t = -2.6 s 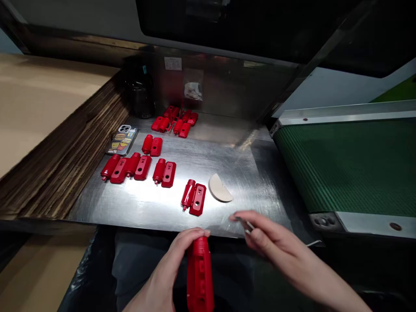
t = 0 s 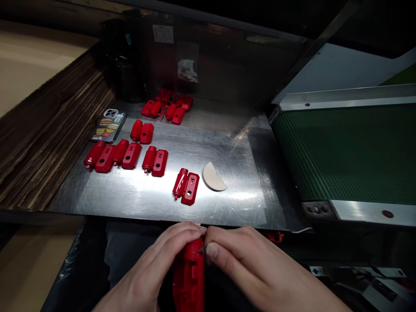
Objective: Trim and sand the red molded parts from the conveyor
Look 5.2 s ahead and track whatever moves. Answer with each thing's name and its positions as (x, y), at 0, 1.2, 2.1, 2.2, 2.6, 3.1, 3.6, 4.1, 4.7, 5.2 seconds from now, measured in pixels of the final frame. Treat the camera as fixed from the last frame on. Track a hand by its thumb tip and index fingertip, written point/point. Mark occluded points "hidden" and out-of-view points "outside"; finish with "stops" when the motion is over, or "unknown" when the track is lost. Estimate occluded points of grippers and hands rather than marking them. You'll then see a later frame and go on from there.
red molded part: (189, 276) (181, 242) (146, 207) (147, 206) (139, 209) (140, 208) (134, 211) (125, 206) (135, 218) (148, 213)
metal trimming knife: (203, 250) (255, 199) (256, 195) stops
beige half-round sanding pad: (213, 178) (213, 178) (217, 195) (185, 218) (177, 209) (176, 215) (214, 200) (213, 206) (215, 206) (209, 214)
left hand: outside/(199, 232) (188, 278)/(174, 206) (142, 219)/(132, 178) (151, 220)/(133, 180) (151, 226)/(127, 185) (152, 226)/(130, 182) (99, 230)/(121, 186) (65, 215)/(130, 182) (86, 247)/(138, 188) (129, 239)/(146, 185)
right hand: (204, 240)/(213, 266) (242, 194)/(239, 203) (207, 197)/(208, 195) (188, 216)/(187, 205) (174, 223)/(171, 211) (174, 222)/(170, 210) (207, 201)/(205, 207) (206, 207)/(204, 216) (208, 208)/(205, 213) (201, 218)/(196, 221)

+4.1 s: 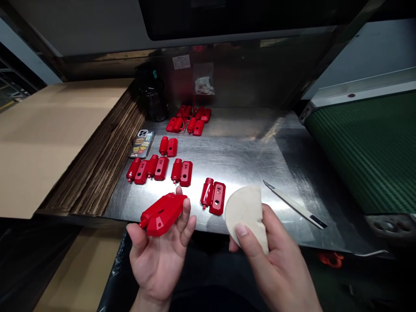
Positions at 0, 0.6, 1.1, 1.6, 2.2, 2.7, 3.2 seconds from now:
red molded part: (163, 214) (172, 226) (183, 221) (181, 220) (183, 217) (179, 219) (176, 219)
beige half-round sanding pad: (246, 217) (247, 218) (242, 225) (218, 231) (218, 221) (214, 230) (244, 189)
left hand: (122, 221)/(166, 193) (143, 247)/(173, 199) (172, 244)/(178, 196) (192, 244)/(167, 194) (193, 238)/(168, 195) (189, 235)/(166, 196) (162, 231)/(164, 198)
right hand: (239, 218)/(236, 227) (241, 219)/(238, 224) (234, 229)/(229, 232) (216, 239)/(211, 220) (214, 237)/(210, 225) (213, 238)/(208, 228) (240, 199)/(243, 205)

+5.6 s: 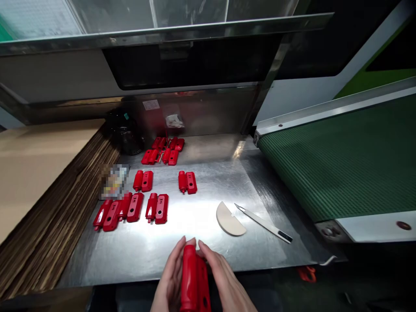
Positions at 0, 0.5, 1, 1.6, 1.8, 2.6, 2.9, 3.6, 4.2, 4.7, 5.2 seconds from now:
red molded part: (194, 279) (177, 298) outside outside outside outside outside outside outside outside (194, 292)
metal trimming knife: (263, 224) (257, 218) (229, 274) (194, 295) (194, 295) (197, 306) (195, 304) (217, 280) (205, 293) (216, 284) (217, 283)
right hand: outside/(191, 245) (252, 212)/(256, 215) (218, 284)/(205, 269) (200, 295)/(195, 301) (201, 296)/(200, 303) (201, 309)/outside (199, 306)/outside (198, 282)/(208, 289) (204, 284)/(202, 292) (210, 268)/(210, 286) (207, 269)/(207, 280)

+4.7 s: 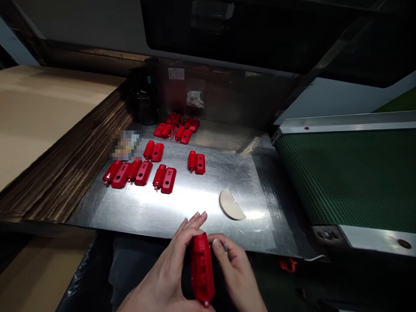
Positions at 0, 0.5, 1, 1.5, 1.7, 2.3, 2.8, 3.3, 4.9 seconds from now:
red molded part: (196, 162) (196, 162) (196, 162) (196, 162) (196, 162) (196, 162) (196, 162) (196, 162) (187, 160)
red molded part: (202, 269) (200, 251) (195, 249) (188, 242) (183, 232) (173, 218) (167, 215) (165, 217) (123, 205)
metal trimming knife: (226, 248) (228, 246) (232, 229) (250, 193) (256, 199) stops
beige half-round sanding pad: (231, 205) (231, 205) (231, 205) (231, 205) (231, 204) (200, 228) (195, 218) (186, 227) (222, 201)
left hand: outside/(204, 232) (200, 296)/(182, 220) (200, 286)/(178, 218) (192, 276)/(170, 215) (189, 256)/(168, 210) (187, 230)/(162, 204) (183, 230)/(154, 204) (183, 229)/(156, 202) (169, 225)/(168, 233)
right hand: (214, 236)/(208, 251) (212, 237)/(207, 246) (230, 230)/(218, 229) (250, 196)/(244, 188) (237, 199)/(238, 191) (205, 231)/(202, 233) (194, 231)/(189, 232) (188, 235)/(182, 230) (186, 169)/(186, 149)

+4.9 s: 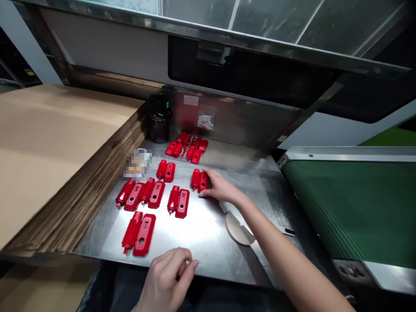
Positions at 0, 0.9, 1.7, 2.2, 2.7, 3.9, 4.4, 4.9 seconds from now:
red molded part: (200, 181) (183, 175) stops
red molded part: (174, 149) (177, 139) (187, 245) (163, 241) (132, 237) hidden hidden (233, 275)
red molded part: (194, 155) (203, 154) (234, 256) (209, 288) (219, 195) (219, 186) stops
red plastic runner: (185, 152) (192, 143) (220, 249) (195, 240) (169, 230) hidden hidden hidden
left hand: (189, 258)/(189, 268) (195, 236)/(197, 242) (204, 258)/(202, 235) unknown
right hand: (199, 190)/(199, 170) (193, 133)/(194, 143) (264, 310)/(230, 221) outside/(208, 267) (222, 218)/(221, 188) unknown

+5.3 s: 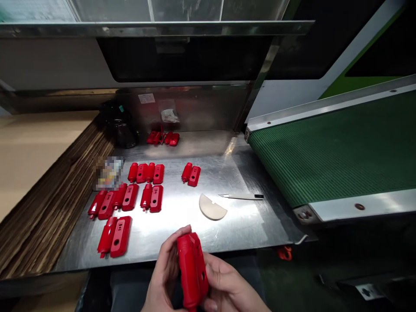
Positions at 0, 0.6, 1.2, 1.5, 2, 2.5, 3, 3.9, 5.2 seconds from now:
red molded part: (192, 269) (173, 275) (177, 287) (184, 286) (190, 302) (190, 304) (186, 307) (186, 300) (188, 290)
metal trimming knife: (241, 197) (241, 197) (242, 191) (224, 217) (199, 274) (199, 274) (199, 279) (196, 270) (201, 259)
left hand: outside/(177, 233) outside/(170, 236) outside/(169, 250) outside/(176, 252) outside/(184, 265) outside/(181, 263) outside/(180, 262) outside/(179, 255) outside/(180, 249)
right hand: (202, 267)/(184, 260) (183, 288)/(177, 286) (241, 193)/(241, 196) (227, 222)/(222, 222) (203, 275)/(204, 290) (210, 276)/(205, 285) (205, 282)/(205, 293) (199, 277)/(205, 290) (201, 262)/(215, 279)

